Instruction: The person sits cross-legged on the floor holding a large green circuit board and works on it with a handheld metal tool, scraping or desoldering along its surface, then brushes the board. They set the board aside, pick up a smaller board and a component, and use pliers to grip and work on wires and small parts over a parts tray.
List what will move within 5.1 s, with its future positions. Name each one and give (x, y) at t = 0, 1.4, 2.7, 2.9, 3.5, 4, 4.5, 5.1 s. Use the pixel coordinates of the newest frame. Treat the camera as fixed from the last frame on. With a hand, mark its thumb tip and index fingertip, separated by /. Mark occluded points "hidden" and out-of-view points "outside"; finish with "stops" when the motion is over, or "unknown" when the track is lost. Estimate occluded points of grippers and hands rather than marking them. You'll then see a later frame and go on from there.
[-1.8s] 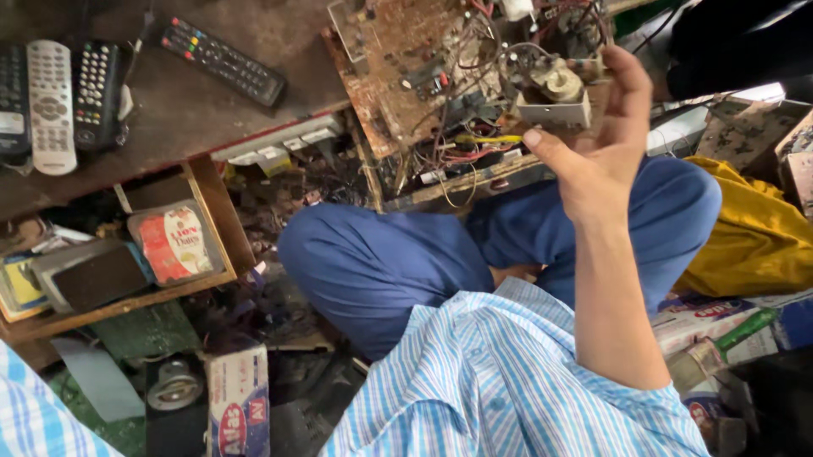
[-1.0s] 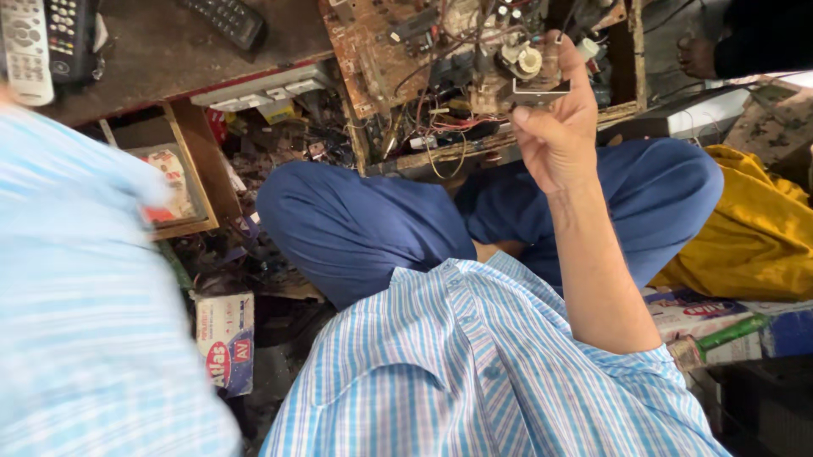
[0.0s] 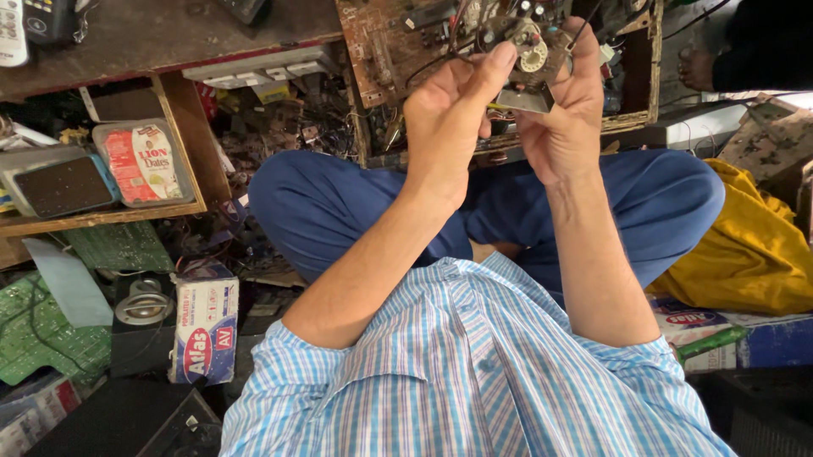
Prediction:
small circuit board with white socket and metal heat sink: (527, 61) (516, 69) (524, 75) (515, 71) (446, 46) (368, 9) (373, 4) (425, 28)
thin red wire: hidden hidden hidden hidden hidden (559, 21) (551, 67) (574, 139)
left hand: (499, 63)/(504, 68) (482, 62)/(480, 70) (468, 68)/(452, 37) (483, 135)/(451, 49) (416, 64)/(419, 20) outside outside (373, 14)/(395, 8)
right hand: (521, 110)/(574, 22) (513, 120)/(553, 31) (533, 125)/(547, 31) (515, 125)/(535, 42) (459, 138)/(481, 42) (537, 25)/outside (537, 25)/(526, 23) (576, 204)/(564, 172)

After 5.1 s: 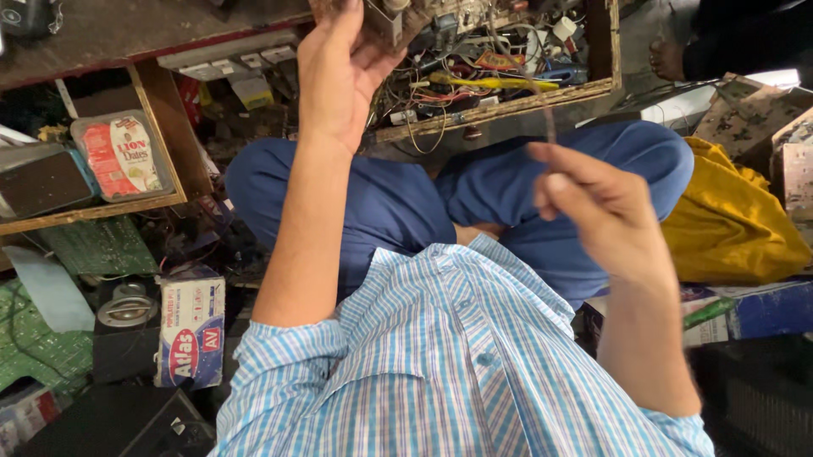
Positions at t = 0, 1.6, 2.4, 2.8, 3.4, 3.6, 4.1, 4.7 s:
small circuit board with white socket and metal heat sink: (396, 18) hidden (405, 38) stops
thin red wire: (549, 121) (501, 119) (525, 175) (588, 182) (549, 99) (535, 99) (541, 76) (562, 54)
mustard yellow cloth: (732, 222) (732, 222) (680, 223) (660, 221) (582, 212) (591, 205) (599, 173) (583, 189)
left hand: (348, 11)/(369, 6) (485, 122)/(482, 107) (524, 184)/(525, 157) (552, 197)/(569, 168) (581, 169)/(596, 145) (568, 128)/(570, 113) (585, 138)/(601, 117) (620, 77)/(619, 107)
right hand: (557, 184)/(543, 154) (736, 111)/(752, 88) (723, 201)/(739, 198) unknown

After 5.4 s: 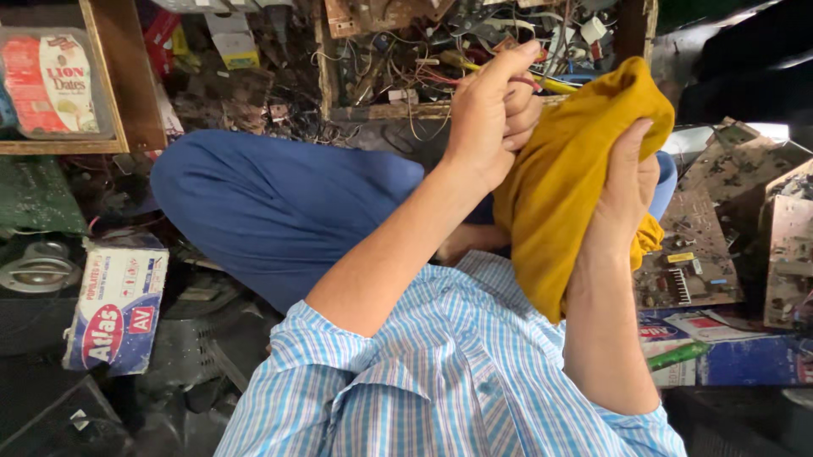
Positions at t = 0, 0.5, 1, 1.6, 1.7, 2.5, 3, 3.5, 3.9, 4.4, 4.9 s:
thin red wire: (523, 81) (511, 83) (428, 162) (373, 107) (378, 99) (417, 89) (408, 98) (408, 106) (448, 129) (505, 138) (467, 169)
mustard yellow cloth: (578, 178) (581, 202) (721, 276) (696, 270) (717, 274) stops
cutting pliers with red and yellow handles: (515, 52) (515, 52) (515, 52) (515, 52) (515, 52) (515, 52) (515, 52) (466, 65) (641, 79) (675, 218) (652, 226)
wooden drawer full of wires and tools: (483, 57) (483, 57) (483, 57) (483, 57) (483, 57) (479, 72) (476, 96) stops
left hand: (522, 48)/(495, 94) (569, 106)/(557, 125) (448, 103)/(426, 128) (375, 129)/(351, 72) (375, 126)/(365, 79) (426, 130)/(424, 119) (418, 132)/(413, 121) (420, 140)/(410, 131) (471, 161)/(462, 151) (523, 168)/(503, 83) (488, 194)/(497, 164)
right hand: (646, 128)/(607, 109) (611, 138)/(594, 127) (764, 248)/(763, 256) (718, 255)/(718, 263) (733, 238)/(732, 247) (504, 120)/(517, 89) (486, 138)/(498, 114) (496, 114)/(496, 92) (643, 79)/(646, 71) (664, 233)/(675, 215) (626, 242)/(637, 221)

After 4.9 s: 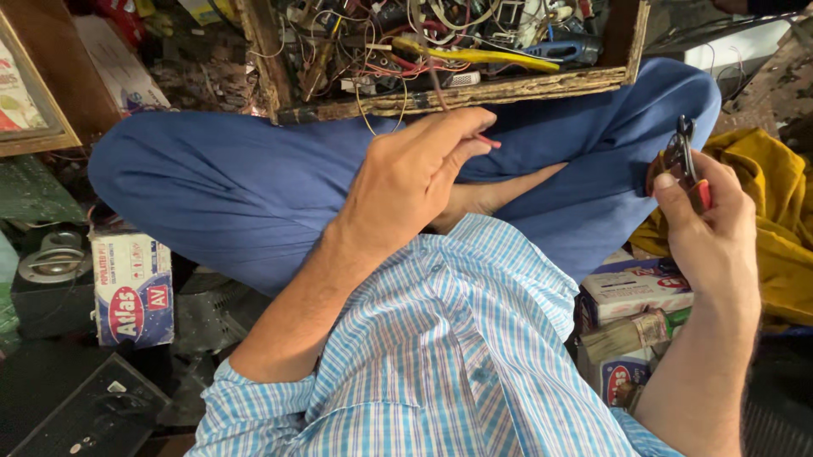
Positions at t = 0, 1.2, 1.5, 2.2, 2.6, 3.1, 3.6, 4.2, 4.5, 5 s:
thin red wire: (457, 118) (514, 59) (518, 57) (516, 48) (514, 44) (510, 52) (528, 28) (518, 74) (512, 72) (519, 64)
cutting pliers with red and yellow handles: (682, 168) (544, 115) (541, 116) (532, 108) (527, 99) (527, 104) (550, 97) (540, 120) (537, 122) (546, 117)
left hand: (484, 145)/(490, 110) (499, 76)/(509, 48) (499, 75)/(509, 46) (498, 73)/(505, 45) (500, 70)/(504, 41) (498, 75)/(497, 62) (518, 51)/(513, 44) (541, 115)/(494, 93) (541, 114)/(491, 96) (544, 111)/(496, 89)
right hand: (660, 179)/(677, 152) (524, 125)/(578, 51) (520, 125)/(571, 51) (517, 114)/(551, 69) (516, 119)/(545, 80) (511, 127)/(533, 89) (523, 112)/(549, 77) (510, 144)/(508, 106) (521, 138)/(499, 100) (524, 130)/(527, 82)

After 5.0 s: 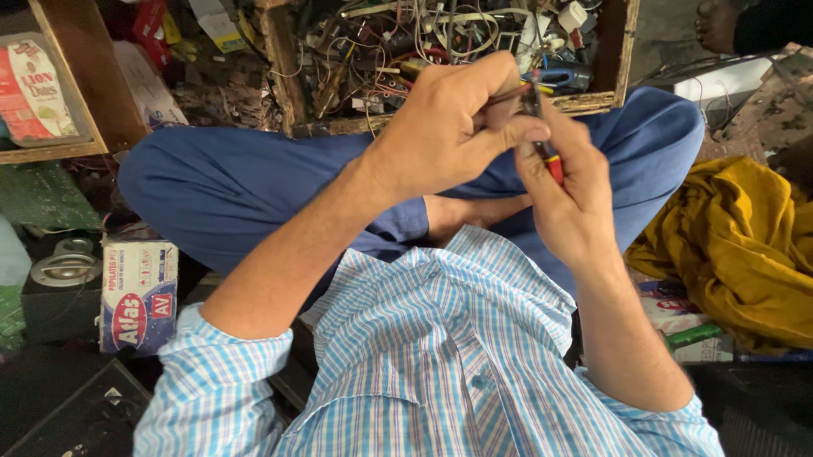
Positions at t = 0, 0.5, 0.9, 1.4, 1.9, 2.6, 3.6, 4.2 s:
thin red wire: (518, 89) (543, 76) (555, 81) (556, 80) (551, 91) (532, 73) (524, 67) (528, 68)
cutting pliers with red and yellow handles: (540, 124) (557, 114) (565, 107) (567, 99) (555, 111) (555, 92) (540, 107) (541, 107)
left hand: (542, 132)/(497, 111) (533, 91)/(526, 72) (528, 95)/(528, 84) (537, 96)/(533, 85) (534, 103)/(532, 90) (508, 86)/(509, 75) (509, 70)/(521, 72) (513, 78)/(520, 62)
right hand: (524, 151)/(527, 107) (539, 126)/(567, 76) (557, 109)/(605, 53) (563, 108)/(586, 53) (529, 114)/(551, 63) (548, 100)/(576, 41) (516, 128)/(539, 64) (518, 120)/(544, 70)

